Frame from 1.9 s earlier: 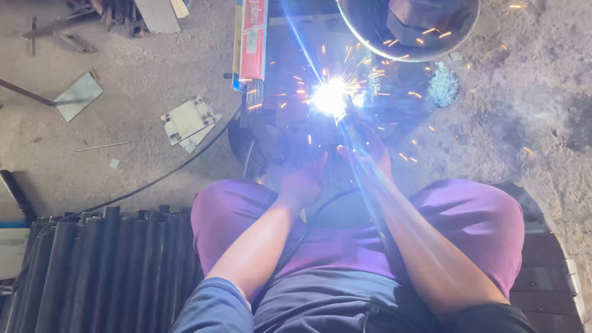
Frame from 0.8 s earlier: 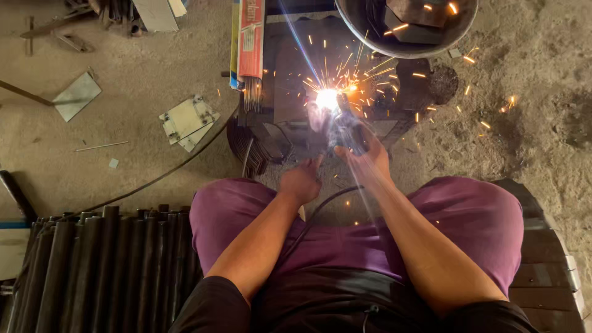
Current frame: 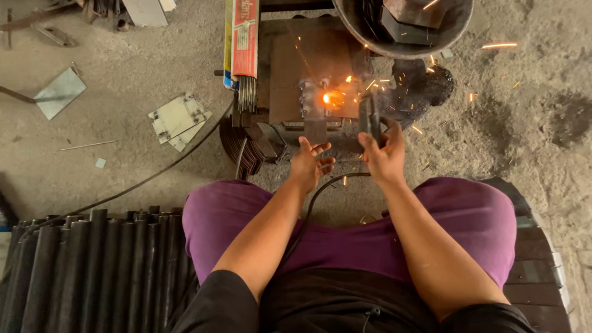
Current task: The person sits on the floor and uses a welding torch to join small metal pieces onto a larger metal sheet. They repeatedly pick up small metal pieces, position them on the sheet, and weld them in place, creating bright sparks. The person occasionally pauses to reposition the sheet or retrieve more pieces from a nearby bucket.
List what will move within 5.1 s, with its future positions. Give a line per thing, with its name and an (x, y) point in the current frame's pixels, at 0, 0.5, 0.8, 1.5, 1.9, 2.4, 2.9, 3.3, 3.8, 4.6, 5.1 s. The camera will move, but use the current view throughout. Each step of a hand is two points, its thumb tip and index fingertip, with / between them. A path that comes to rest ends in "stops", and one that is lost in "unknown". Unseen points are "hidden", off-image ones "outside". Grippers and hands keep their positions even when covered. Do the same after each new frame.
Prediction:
black welding electrode holder: (369, 118) (366, 123) (351, 125) (349, 136) (345, 132) (345, 132) (345, 134) (345, 137) (344, 140) (427, 133) (505, 126)
rusty metal sheet with welded bracket: (314, 74) (319, 104) (329, 116) (336, 109) (334, 109) (336, 109) (337, 111) (337, 109) (338, 109) (337, 110) (337, 119)
left hand: (302, 139)/(324, 145) (263, 130)/(275, 147) (266, 123)/(271, 137) (264, 126)/(268, 130) (262, 124)/(267, 127) (263, 125)/(266, 127) (263, 126)/(266, 128) (262, 125)/(266, 127) (262, 125)/(266, 129) (265, 126)/(264, 131) (253, 124)/(252, 130)
right hand: (362, 136)/(378, 120) (359, 140)/(374, 121) (344, 145)/(362, 124) (340, 156)/(359, 138) (335, 155)/(354, 134) (336, 156)/(355, 135) (334, 157)/(353, 134) (336, 157)/(354, 136) (333, 158)/(355, 134) (345, 150)/(360, 132) (451, 148)/(472, 122)

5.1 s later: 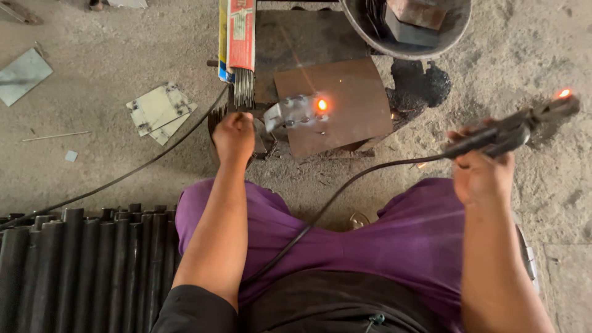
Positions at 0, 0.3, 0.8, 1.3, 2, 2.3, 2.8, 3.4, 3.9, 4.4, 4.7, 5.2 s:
black welding electrode holder: (513, 130) (542, 130) (519, 140) (445, 165) (402, 203) (407, 196) (403, 198) (406, 195) (394, 212) (523, 215) (512, 263) (501, 251)
rusty metal sheet with welded bracket: (333, 107) (333, 107) (333, 107) (333, 107) (333, 107) (333, 107) (333, 107) (333, 107) (333, 107) (333, 107) (330, 120) (340, 112)
long welding electrode rod: hidden hidden (235, 97) (218, 137) (242, 245) (319, 216) (313, 225) (306, 218) (296, 157) (468, 194) (530, 207) hidden
left hand: (248, 117)/(247, 123) (233, 106)/(228, 111) (237, 108)/(232, 111) (206, 189)/(198, 189) (251, 191)/(244, 194) (337, 209)/(335, 203) (347, 212)/(350, 205) (343, 210)/(349, 202) (282, 158)/(274, 160) (313, 153)/(310, 157) (262, 129)/(267, 137) (278, 105)/(282, 111)
right hand: (458, 150)/(479, 124) (511, 163)/(534, 151) (478, 156)/(504, 146) (421, 176)/(431, 155) (383, 208)/(397, 177) (389, 201)/(407, 178) (388, 203)/(406, 178) (387, 202)/(404, 176) (398, 214)/(382, 190) (551, 210)/(526, 193) (522, 255)/(500, 252) (502, 238)/(511, 246)

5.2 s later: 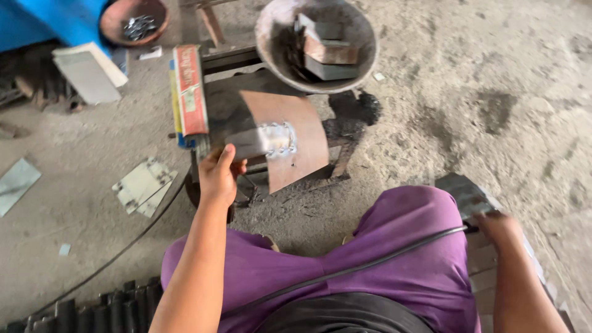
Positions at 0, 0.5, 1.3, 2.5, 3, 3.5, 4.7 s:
black welding electrode holder: (477, 224) (487, 227) (505, 233) (505, 233) (505, 233) (505, 233) hidden
rusty metal sheet with welded bracket: (289, 139) (382, 162) outside outside outside outside hidden
left hand: (229, 147)/(235, 151) (343, 109)/(345, 114) (383, 133)/(384, 141) unknown
right hand: (473, 211)/(485, 217) (427, 189)/(396, 193) outside outside outside outside (381, 244)/(383, 230)

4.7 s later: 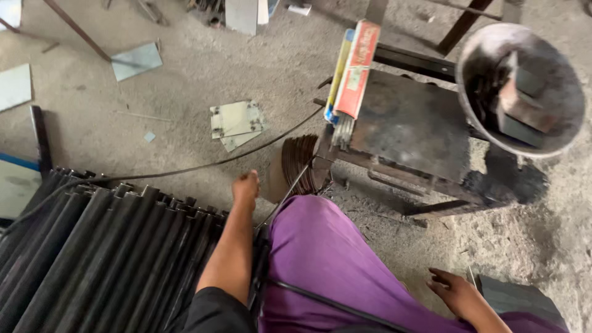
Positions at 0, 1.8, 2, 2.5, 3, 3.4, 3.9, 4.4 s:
plain rusty metal sheet: hidden hidden hidden (289, 118) (343, 147) (344, 150) (339, 146) (333, 146)
left hand: (255, 171)/(257, 176) (240, 176)/(234, 184) (238, 178)/(232, 186) (276, 142)/(276, 138) (356, 186)/(374, 174) (360, 187)/(377, 171) (362, 182)/(377, 164) (359, 180)/(373, 164)
right hand: (432, 284)/(433, 270) (396, 266)/(395, 254) (395, 264)/(395, 252) (426, 260)/(423, 238) (498, 201)/(493, 189) (443, 133)/(455, 111) (431, 119)/(435, 96) (436, 124)/(432, 100)

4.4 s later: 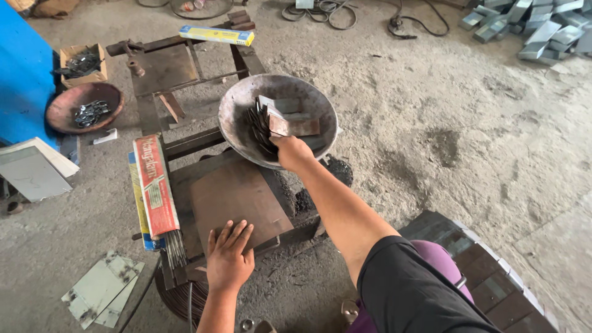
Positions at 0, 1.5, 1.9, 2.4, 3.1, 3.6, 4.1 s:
black welding electrode holder: hidden hidden hidden hidden (448, 195) (355, 255) (355, 253)
long welding electrode rod: (355, 266) (355, 266) (355, 266) (350, 275) (311, 263) (263, 247) (268, 244)
plain rusty metal sheet: (239, 207) (239, 191) stops
dark bent metal strip: (276, 139) (238, 225) (244, 239) (250, 235) stops
left hand: (248, 247)/(249, 226) (244, 240)/(244, 240) (248, 253)/(246, 246) (253, 248)/(254, 242) (252, 245)/(253, 239) stops
right hand: (285, 153)/(269, 136) (426, 244)/(430, 234) (460, 263)/(454, 280) (464, 242)/(449, 239) (446, 196)/(445, 183) (337, 282)/(355, 237) (338, 277)/(355, 234)

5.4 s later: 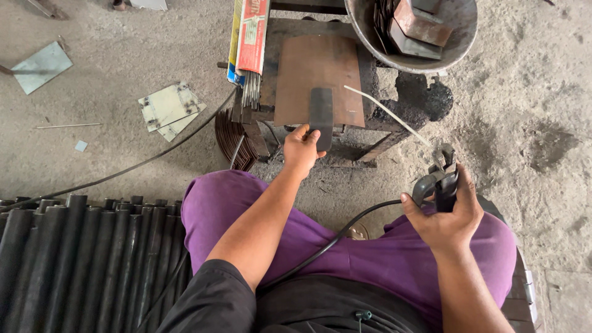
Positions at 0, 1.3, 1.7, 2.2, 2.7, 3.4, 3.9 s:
black welding electrode holder: (440, 182) (432, 183) (435, 183) (432, 186) (418, 192) (423, 189) (398, 207)
long welding electrode rod: (390, 113) (388, 117) (390, 115) (389, 118) (376, 122) (382, 125) (365, 144)
right hand: (405, 194)/(453, 165) (402, 194)/(447, 165) (403, 193)/(450, 164) (400, 194)/(444, 166) (393, 201)/(431, 172) (396, 202)/(434, 169) (390, 217)/(410, 191)

